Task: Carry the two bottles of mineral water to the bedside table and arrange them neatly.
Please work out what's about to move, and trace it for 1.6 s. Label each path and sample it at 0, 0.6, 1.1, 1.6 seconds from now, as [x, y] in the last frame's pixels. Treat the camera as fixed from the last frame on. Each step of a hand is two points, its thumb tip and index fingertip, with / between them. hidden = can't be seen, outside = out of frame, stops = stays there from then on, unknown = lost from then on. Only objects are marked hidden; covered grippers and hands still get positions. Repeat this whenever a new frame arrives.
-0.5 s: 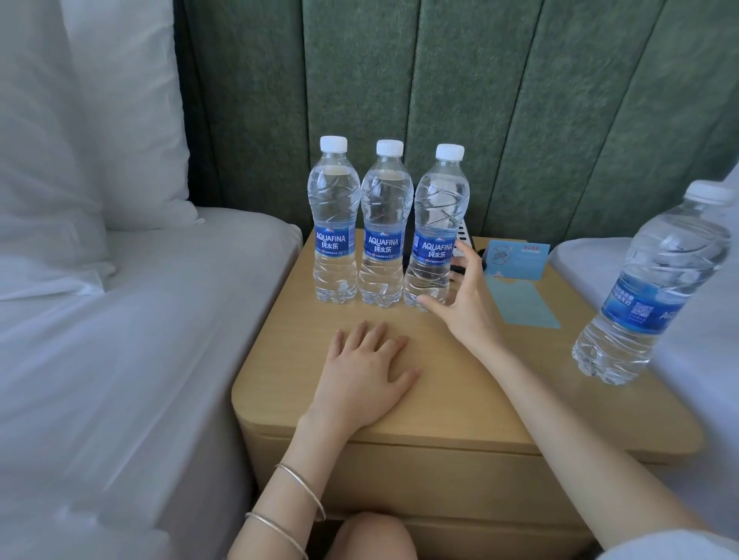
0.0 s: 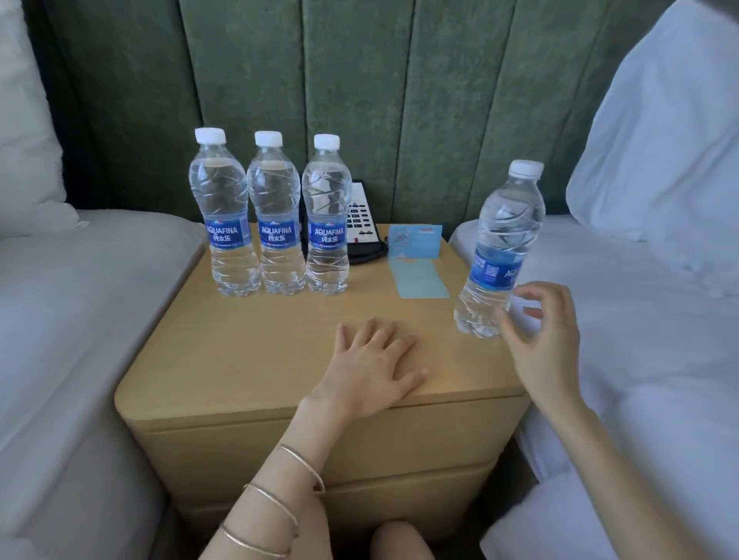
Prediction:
clear water bottle with blue label: [500, 254] [444, 244] [382, 225] [374, 219]
left hand: [424, 366]/[416, 332] [399, 342]/[391, 311] [372, 347]/[364, 317] [368, 347]/[362, 317]
right hand: [499, 312]/[514, 292] [423, 300]/[452, 268] [369, 275]/[395, 247] [364, 268]/[386, 242]

